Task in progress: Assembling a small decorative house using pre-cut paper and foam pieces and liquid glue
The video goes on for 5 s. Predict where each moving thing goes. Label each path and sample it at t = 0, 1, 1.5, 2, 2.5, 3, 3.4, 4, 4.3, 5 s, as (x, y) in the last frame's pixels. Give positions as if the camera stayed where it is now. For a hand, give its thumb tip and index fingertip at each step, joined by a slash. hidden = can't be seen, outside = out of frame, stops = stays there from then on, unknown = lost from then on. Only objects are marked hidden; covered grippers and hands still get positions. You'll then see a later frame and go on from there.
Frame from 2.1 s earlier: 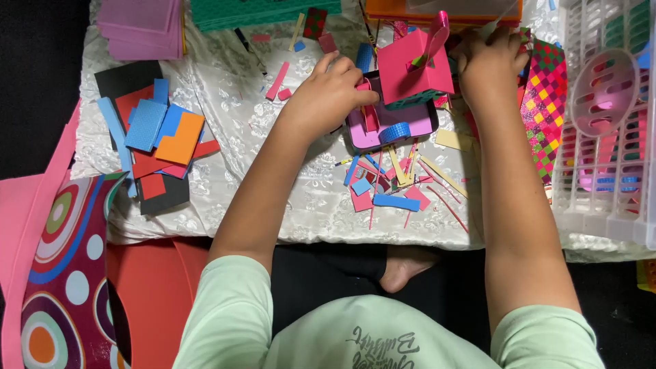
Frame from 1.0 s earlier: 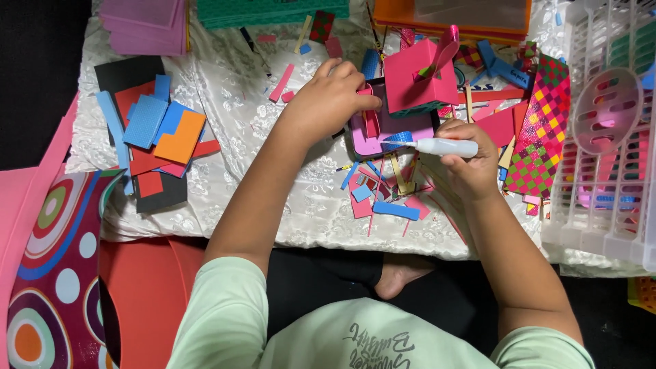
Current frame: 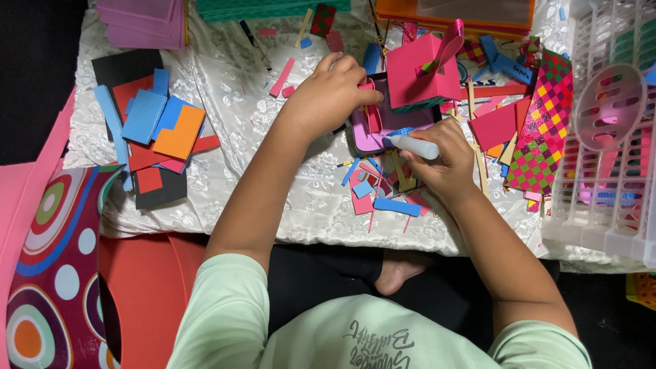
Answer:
small white glue bottle: (416, 147) (411, 148) (411, 148) (414, 149) (429, 151) (457, 138) (505, 138) (495, 63) (489, 62) (485, 59)
right hand: (402, 153)/(411, 137) (394, 154)/(404, 138) (395, 154)/(404, 138) (398, 153)/(408, 138) (413, 155)/(421, 141) (446, 140)/(456, 128) (498, 143)/(510, 128) (483, 74)/(502, 57) (477, 77)/(509, 47) (381, 147)/(377, 129)

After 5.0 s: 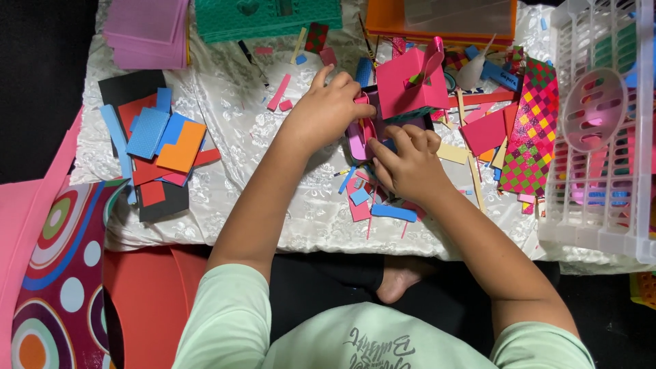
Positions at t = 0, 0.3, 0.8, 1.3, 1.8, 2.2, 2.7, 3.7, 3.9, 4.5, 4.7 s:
left hand: (353, 115)/(367, 111) (355, 119)/(370, 111) (353, 120)/(368, 113) (352, 119)/(366, 113) (347, 116)/(369, 101) (348, 110)/(355, 101) (340, 105)/(354, 99) (337, 107)/(354, 100) (337, 108)/(354, 99) stops
right hand: (376, 157)/(371, 140) (376, 157)/(370, 141) (377, 156)/(370, 140) (377, 155)/(370, 141) (376, 155)/(370, 142) (375, 154)/(368, 146) (375, 152)/(368, 144) (375, 152)/(367, 143) (375, 152)/(366, 144) (376, 160)/(372, 146) (376, 161)/(371, 154)

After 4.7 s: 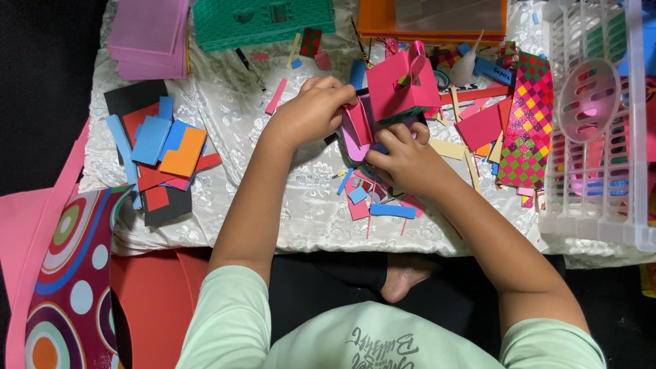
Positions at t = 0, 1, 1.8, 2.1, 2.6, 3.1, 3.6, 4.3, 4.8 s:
pink-roofed miniature house on lilac base: (392, 107) (350, 89) (351, 89) (350, 90) (349, 90) (347, 90) (348, 90) (351, 89) (354, 88)
left hand: (332, 115)/(349, 104) (328, 128)/(328, 121) (331, 131)/(330, 120) (332, 133)/(331, 119) (331, 136)/(332, 115) (335, 135)/(339, 115) (337, 134)/(341, 113) (335, 131)/(342, 109) (335, 132)/(342, 104)
right hand: (375, 161)/(369, 154) (389, 110)/(387, 113) (363, 128)/(358, 108) (362, 127)/(355, 106) (361, 125)/(354, 111) stops

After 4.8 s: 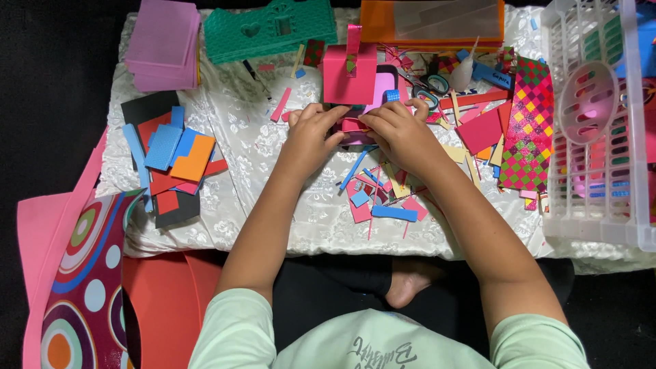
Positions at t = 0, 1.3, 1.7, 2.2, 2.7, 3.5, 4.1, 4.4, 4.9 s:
small white glue bottle: (462, 72) (462, 72) (462, 72) (456, 72) (437, 110) (388, 137) stops
right hand: (369, 131)/(360, 121) (371, 132)/(362, 112) (459, 83)/(496, 51) (455, 87)/(462, 72) (447, 115)/(439, 99) (382, 142)/(386, 126) stops

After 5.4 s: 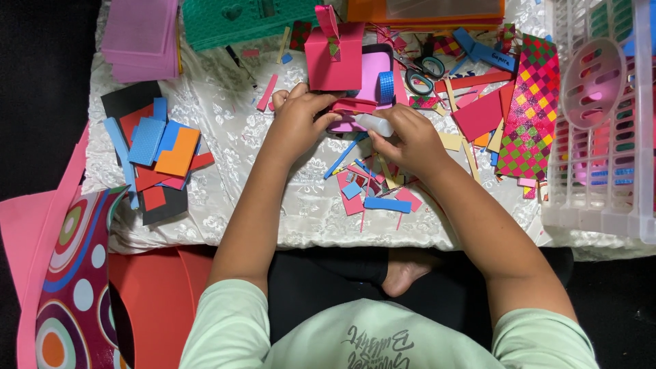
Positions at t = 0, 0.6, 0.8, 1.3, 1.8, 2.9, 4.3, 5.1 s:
small white glue bottle: (374, 124) (415, 111) (435, 102) (492, 46) (480, 55) (490, 55) stops
left hand: (339, 119)/(339, 102) (337, 124)/(341, 105) (337, 126)/(340, 106) (334, 121)/(335, 103) (336, 120)/(339, 102) (339, 123)/(340, 97) (336, 122)/(334, 117) (338, 122)/(337, 116)
right hand: (370, 128)/(373, 113) (420, 120)/(418, 100) (442, 110)/(439, 88) (481, 63)/(506, 41) (470, 71)/(496, 42) (389, 108)/(395, 81) (369, 114)/(362, 111) (365, 114)/(360, 110)

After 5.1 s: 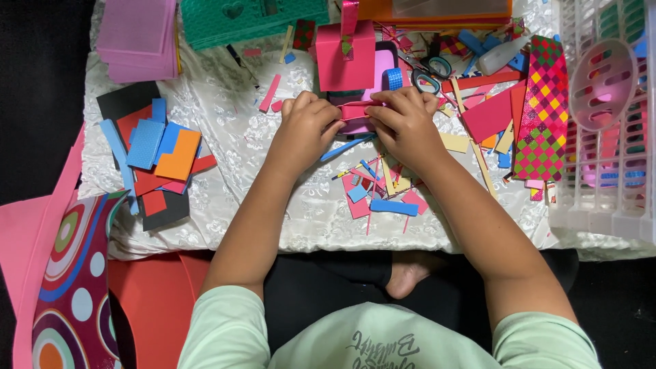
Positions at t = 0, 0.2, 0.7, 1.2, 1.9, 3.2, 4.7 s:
small white glue bottle: (500, 55) (500, 55) (507, 47) (455, 82) (401, 119) (387, 125) (477, 59)
right hand: (370, 116)/(365, 112) (380, 111)/(380, 105) (479, 65)/(486, 51) (448, 92)/(500, 43) (386, 129)/(391, 115) (377, 131)/(379, 117) (471, 69)/(491, 52)

